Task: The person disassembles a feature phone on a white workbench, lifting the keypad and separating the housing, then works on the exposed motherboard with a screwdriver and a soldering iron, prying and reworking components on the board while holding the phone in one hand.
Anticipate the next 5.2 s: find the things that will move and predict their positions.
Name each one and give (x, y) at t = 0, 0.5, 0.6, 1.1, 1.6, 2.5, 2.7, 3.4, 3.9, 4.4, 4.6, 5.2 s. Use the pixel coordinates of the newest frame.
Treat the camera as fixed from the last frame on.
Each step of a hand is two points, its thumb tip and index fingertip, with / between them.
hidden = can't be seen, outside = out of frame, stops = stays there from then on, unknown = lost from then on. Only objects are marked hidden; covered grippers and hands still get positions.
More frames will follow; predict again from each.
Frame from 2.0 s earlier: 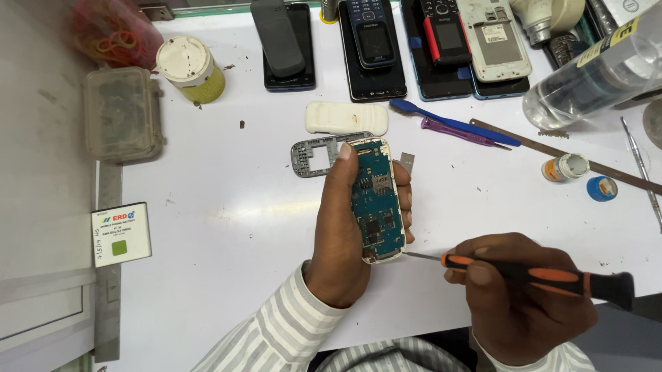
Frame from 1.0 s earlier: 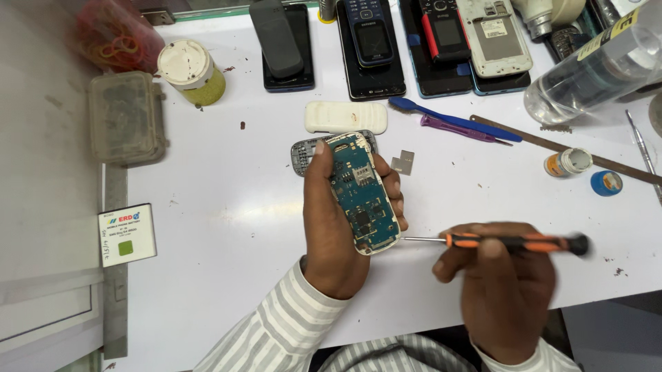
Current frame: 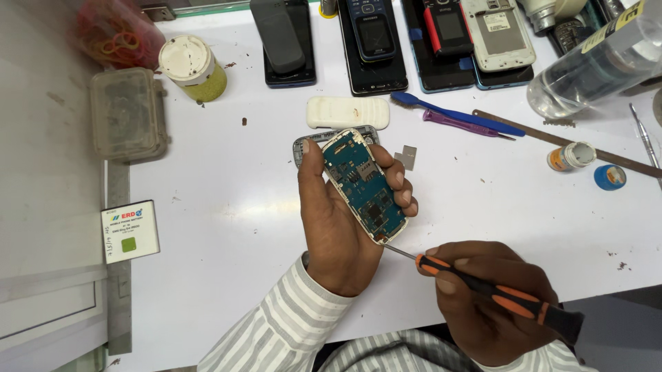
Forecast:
teal phone motherboard: (364, 186) (364, 187) (364, 187) (385, 176) (407, 189) (400, 191) (400, 190) (401, 189) (401, 191) stops
white phone front housing with keypad: (364, 186) (365, 187) (365, 186) (389, 178) (414, 191) (408, 193) (408, 192) (409, 192) stops
orange and black screwdriver: (484, 288) (486, 275) (488, 274) (558, 250) (574, 239) (542, 241) (536, 237) (515, 207) (532, 237) (532, 207) (520, 189) (554, 192)
left hand: (301, 147)/(383, 163) (303, 147)/(382, 165) (303, 147)/(382, 164) (365, 157)/(388, 153) (413, 208)/(420, 171) (425, 221)/(416, 174) (427, 221)/(415, 170) (428, 216)/(418, 173) (426, 214)/(413, 169) (427, 222)/(414, 174) (435, 222)/(422, 180) (427, 221)/(418, 181)
right hand: (448, 274)/(478, 254) (451, 259)/(468, 244) (452, 258)/(469, 242) (528, 236)/(539, 227) (548, 224)/(559, 219) (515, 229)/(530, 219) (511, 226)/(521, 220) (515, 206)/(504, 195) (503, 221)/(529, 208) (512, 202)/(518, 192) (515, 187)/(503, 177) (559, 182)/(533, 180)

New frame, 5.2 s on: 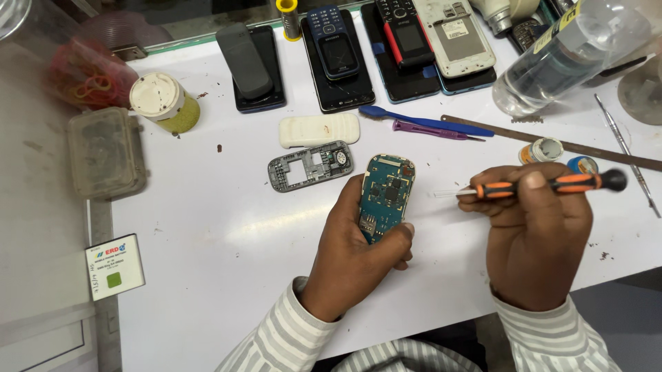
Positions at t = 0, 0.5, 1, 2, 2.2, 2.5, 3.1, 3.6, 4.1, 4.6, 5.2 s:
teal phone motherboard: (384, 204) (385, 204) (396, 206) (419, 198) (417, 193) (416, 189) (419, 90) (422, 51) (420, 85) (372, 74) (368, 95)
white phone front housing with keypad: (384, 207) (387, 207) (387, 207) (212, 162) (215, 164) (214, 162) (198, 171) stops
orange and black screwdriver: (530, 188) (479, 191) (452, 203) (472, 187) (473, 189) (470, 193) (508, 90) (594, 66) (563, 113) (636, 37) outside
left hand: (408, 228)/(398, 188) (404, 231)/(398, 188) (417, 239)/(410, 187) (215, 152)/(216, 140) (215, 161)/(208, 149) (215, 165)/(200, 143) (414, 166)/(390, 51) (390, 137)/outside (379, 157)/(372, 29) (401, 137)/(398, 23) (374, 152)/(393, 46)
right hand: (532, 178)/(509, 178) (449, 196)/(440, 198) (419, 209)/(423, 219) (441, 190)/(442, 202) (441, 192)/(442, 204) (438, 191)/(439, 201) (478, 78)/(469, 102) (483, 78)/outside (463, 131)/(472, 22) (532, 59)/outside (645, 24)/outside

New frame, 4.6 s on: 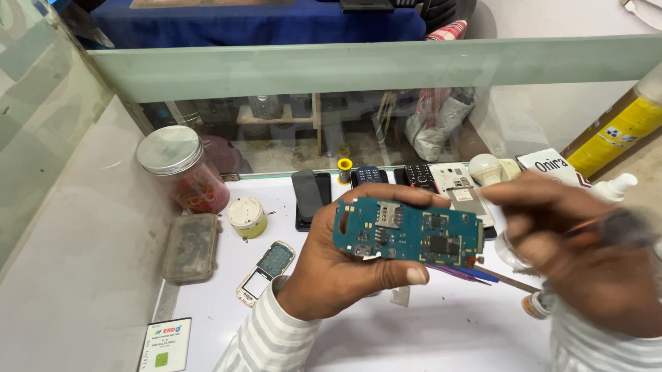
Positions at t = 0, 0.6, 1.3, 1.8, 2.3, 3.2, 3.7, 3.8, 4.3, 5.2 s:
teal phone motherboard: (408, 232) (405, 246) (426, 224) (434, 232) (436, 234) (437, 238) (439, 240) (440, 241) (436, 239) (433, 238)
orange and black screwdriver: (584, 234) (623, 210) (572, 248) (556, 258) (548, 257) (548, 249) (551, 251) (553, 251) (554, 249) (563, 248)
left hand: (425, 277)/(425, 205) (408, 285)/(421, 217) (393, 231)/(451, 212) (403, 242)/(458, 223) (409, 247)/(459, 223) (412, 254)/(458, 224) (414, 256)/(461, 223) (414, 258)/(461, 224) (412, 254)/(459, 223) (407, 250)/(454, 225)
right hand: (517, 234)/(494, 192) (591, 224)/(583, 202) (512, 250)/(519, 227) (494, 258)/(499, 242) (483, 258)/(489, 246) (483, 250)/(489, 247) (485, 251)/(490, 249) (485, 250)/(490, 250) (487, 246)/(496, 246) (493, 243)/(504, 245)

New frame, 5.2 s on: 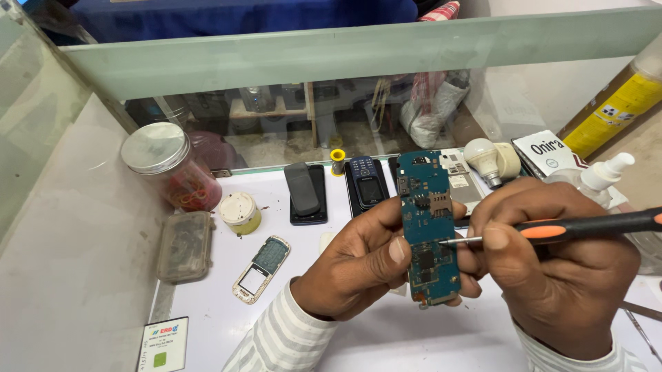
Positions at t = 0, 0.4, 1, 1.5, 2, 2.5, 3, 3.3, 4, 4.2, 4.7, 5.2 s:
teal phone motherboard: (428, 226) (430, 227) (428, 227) (429, 228) (427, 227) (424, 221) (422, 219) (423, 219) (422, 218) (423, 217) (385, 249) (359, 316)
orange and black screwdriver: (561, 230) (555, 232) (560, 230) (566, 228) (571, 228) (566, 237) (553, 251) (539, 256) (538, 261) (537, 256) (519, 285) (489, 362)
left hand: (402, 240)/(450, 212) (404, 241)/(452, 212) (401, 241)/(450, 214) (400, 241)/(453, 214) (396, 239)/(451, 213) (394, 228)/(448, 203) (392, 225)/(446, 202) (393, 227)/(445, 203) (392, 227)/(443, 202) (395, 227)/(446, 200) (382, 273)/(390, 216) (365, 333)/(360, 288)
right hand: (490, 228)/(501, 230) (486, 233)/(494, 231) (487, 226)/(499, 229) (494, 223)/(503, 225) (503, 220)/(510, 229) (499, 237)/(504, 236) (478, 257)/(486, 246) (461, 267)/(472, 250) (465, 279)/(473, 256) (471, 278)/(474, 249) (453, 281)/(462, 257) (433, 354)/(429, 334)

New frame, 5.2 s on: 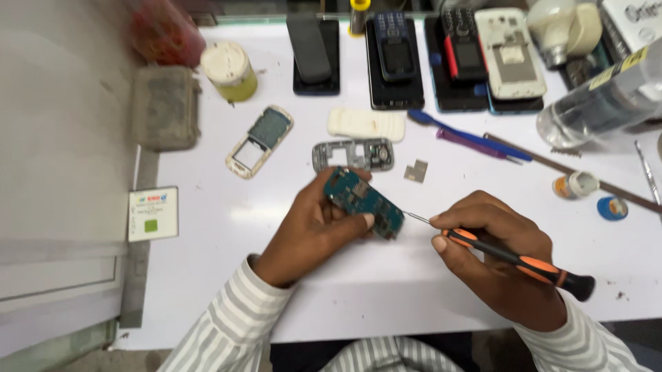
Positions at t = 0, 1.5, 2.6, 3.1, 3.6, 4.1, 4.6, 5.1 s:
teal phone motherboard: (364, 203) (394, 223) stops
orange and black screwdriver: (499, 253) (474, 282) (473, 287) (476, 287) (475, 285) (473, 289) stops
left hand: (369, 219)/(369, 175) (398, 239)/(389, 214) (397, 244)/(399, 215) stops
right hand: (438, 243)/(439, 224) (442, 260)/(456, 255) (439, 264)/(449, 260) (441, 265)/(450, 259) (442, 263)/(451, 258) (442, 266)/(453, 261) (441, 264)/(452, 260) (438, 265)/(445, 259)

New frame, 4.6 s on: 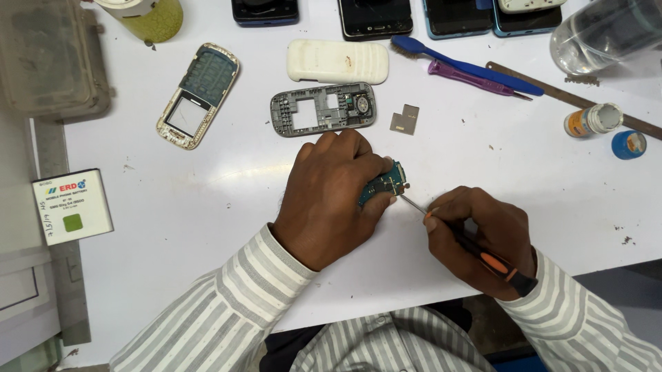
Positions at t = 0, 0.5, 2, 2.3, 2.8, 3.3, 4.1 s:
orange and black screwdriver: (468, 244) (463, 242) (457, 236) (459, 241) (456, 236) stops
right hand: (433, 220)/(445, 215) (429, 221)/(437, 214) (423, 218)/(432, 208) (424, 221)/(432, 210) stops

